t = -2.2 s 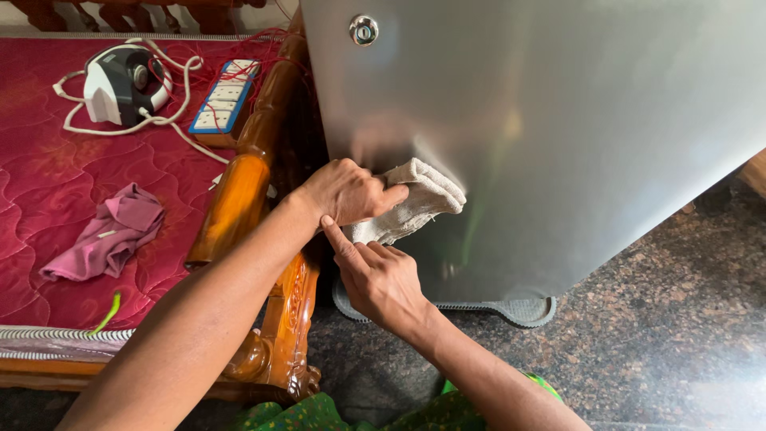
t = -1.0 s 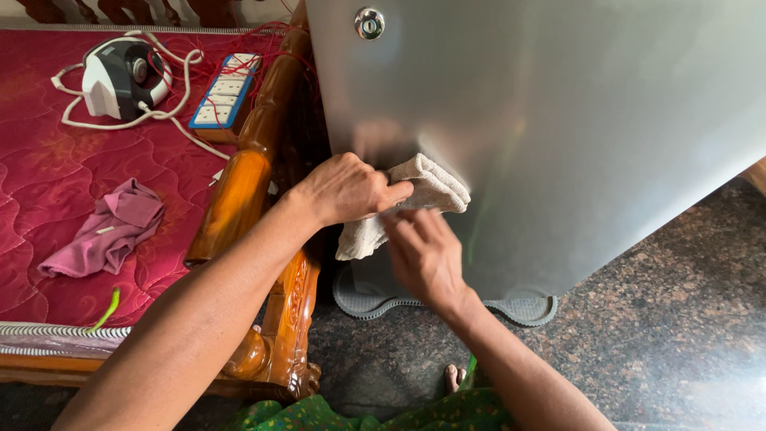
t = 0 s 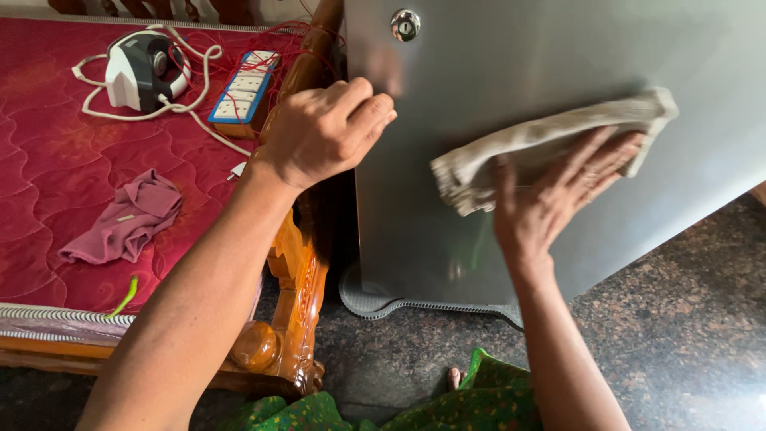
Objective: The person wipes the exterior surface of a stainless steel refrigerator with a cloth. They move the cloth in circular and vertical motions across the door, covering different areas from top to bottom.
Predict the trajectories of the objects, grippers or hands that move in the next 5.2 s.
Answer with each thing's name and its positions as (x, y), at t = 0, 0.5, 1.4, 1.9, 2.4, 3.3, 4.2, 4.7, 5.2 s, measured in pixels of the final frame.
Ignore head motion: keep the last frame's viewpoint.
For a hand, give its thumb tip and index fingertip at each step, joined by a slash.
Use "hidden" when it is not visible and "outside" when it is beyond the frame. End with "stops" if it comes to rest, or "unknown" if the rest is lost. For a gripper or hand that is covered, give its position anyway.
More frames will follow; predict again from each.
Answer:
beige cleaning cloth: (551, 144) (564, 162) (527, 200) (606, 184) (581, 275) (513, 303) (396, 276) (374, 271) (401, 119)
left hand: (388, 108)/(376, 109) (415, 172)/(419, 166) (381, 116)/(383, 115) (388, 131)/(388, 135) (388, 124)/(385, 132) (406, 121)/(400, 125) (393, 281)/(372, 258) (323, 263)/(310, 248) (344, 263)/(339, 244)
right hand: (501, 159)/(609, 141) (521, 174)/(601, 147) (555, 196)/(569, 185) (563, 209)/(572, 183) (620, 257)/(623, 259) (519, 296)/(519, 294) (407, 254)/(421, 254) (395, 264)/(391, 254) (398, 171)/(364, 136)

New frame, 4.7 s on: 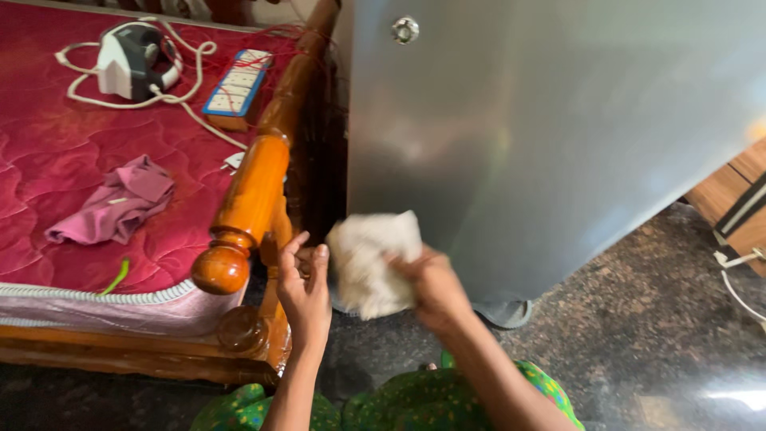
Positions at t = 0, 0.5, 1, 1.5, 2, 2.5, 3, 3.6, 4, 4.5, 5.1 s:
beige cleaning cloth: (372, 261) (404, 120) (395, 201) (595, 189) (599, 191) (592, 194) (546, 182) (542, 175) (623, 195) (592, 188) (434, 205)
left hand: (325, 251)/(311, 238) (344, 253)/(337, 237) (329, 247)/(331, 234) (334, 248)/(338, 236) (350, 246)/(352, 234) (395, 242)/(366, 209) (406, 260)/(392, 230) (382, 259)/(383, 263) (369, 255)/(357, 266) (360, 250)/(362, 256) (362, 252)/(356, 255)
right hand: (392, 255)/(388, 246) (398, 168)/(370, 133) (403, 231)/(382, 210) (565, 214)/(606, 185) (555, 200)/(619, 200) (548, 203)/(612, 197) (509, 206)/(552, 178) (538, 195)/(532, 168) (601, 216)/(638, 191) (561, 208)/(599, 185) (438, 236)/(415, 203)

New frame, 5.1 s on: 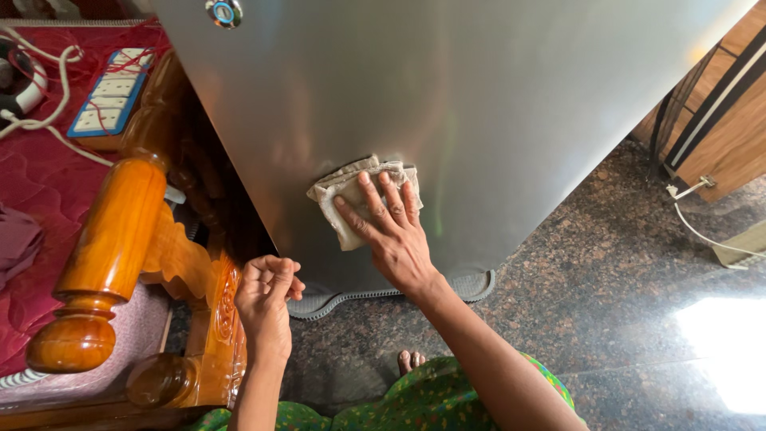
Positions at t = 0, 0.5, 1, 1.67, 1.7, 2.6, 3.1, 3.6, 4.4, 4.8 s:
beige cleaning cloth: (361, 198) (378, 188) (543, 162) (547, 169) (539, 170) (582, 168) (535, 162) (384, 175) (321, 258) (376, 207)
left hand: (289, 264)/(282, 269) (274, 264)/(279, 274) (276, 261)/(282, 264) (276, 263)/(279, 270) (279, 263)/(278, 270) (291, 264)/(280, 276) (295, 266)/(294, 264) (256, 263)/(281, 265) (239, 269)/(244, 273) (237, 264)/(248, 277)
right hand: (374, 231)/(335, 200) (387, 214)/(356, 191) (549, 184)/(540, 154) (524, 175)/(540, 164) (514, 176)/(531, 163) (568, 169)/(578, 162) (507, 171)/(518, 161) (376, 210)/(390, 160) (318, 279)/(296, 256) (385, 230)/(359, 212)

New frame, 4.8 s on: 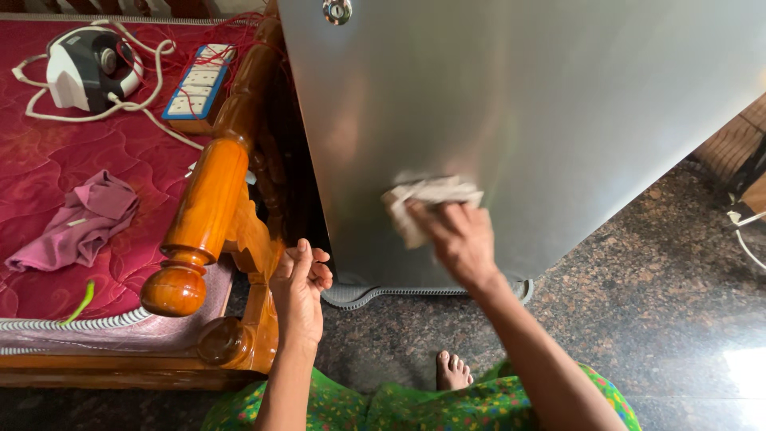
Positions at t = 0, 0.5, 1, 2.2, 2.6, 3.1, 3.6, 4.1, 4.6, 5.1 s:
beige cleaning cloth: (429, 204) (646, 197) (628, 178) (455, 218) (577, 201) (565, 253) (473, 290) (346, 268) (548, 100) (400, 233)
left hand: (303, 243)/(310, 256) (311, 244)/(315, 255) (335, 243)/(333, 247) (323, 239)/(334, 253) (331, 241)/(337, 252) (338, 242)/(343, 253) (334, 244)/(337, 254) (309, 244)/(315, 253) (304, 244)/(310, 256) (313, 244)/(317, 257)
right hand: (434, 226)/(413, 206) (622, 206)/(664, 186) (605, 187)/(617, 176) (459, 245)/(442, 227) (577, 201)/(578, 202) (574, 250)/(567, 248) (478, 295)/(483, 279) (350, 273)/(348, 263) (542, 134)/(559, 120) (400, 252)/(385, 235)

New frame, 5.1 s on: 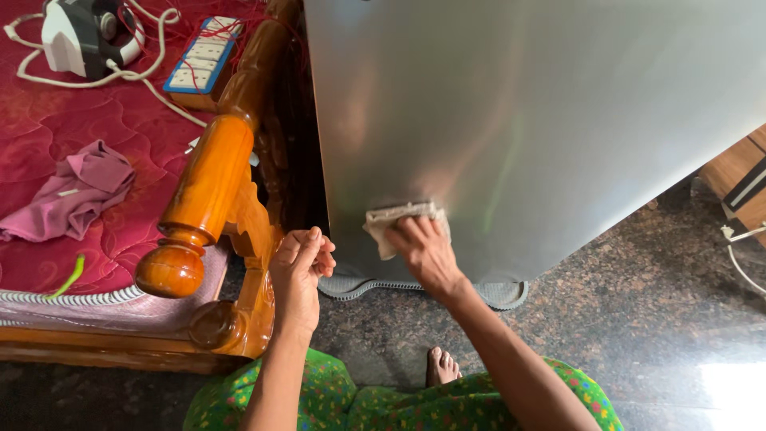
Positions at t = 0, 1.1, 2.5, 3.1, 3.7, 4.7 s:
beige cleaning cloth: (403, 225) (412, 0) (481, 275) (599, 175) (598, 205) (402, 268)
left hand: (316, 231)/(319, 244) (317, 230)/(326, 248) (310, 237)/(315, 250) (324, 242)/(328, 253) (330, 238)/(333, 248) (361, 243)/(369, 243)
right hand: (402, 244)/(388, 226) (439, 51)/(417, 23) (476, 302)/(475, 296) (589, 203)/(587, 181) (591, 212)/(593, 197) (419, 262)/(408, 258)

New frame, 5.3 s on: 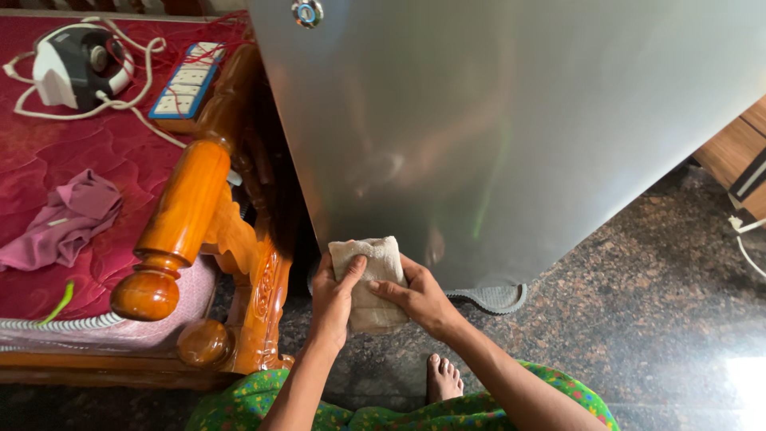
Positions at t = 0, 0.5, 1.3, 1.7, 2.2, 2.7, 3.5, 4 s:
beige cleaning cloth: (370, 281) (343, 238) (351, 237) (534, 175) (384, 202) (620, 152) (609, 192) (597, 209)
left hand: (361, 258)/(355, 246) (319, 256)/(343, 238) (357, 264)/(349, 229) (379, 275)/(352, 225) (361, 262)/(342, 233) (326, 249)/(320, 228) (326, 248)/(328, 238) (329, 253)/(331, 242)
right hand: (375, 281)/(372, 262) (361, 267)/(345, 242) (360, 261)/(354, 240) (482, 220)/(498, 192) (400, 244)/(378, 211) (573, 180)/(618, 165) (580, 199)/(615, 187) (580, 212)/(612, 201)

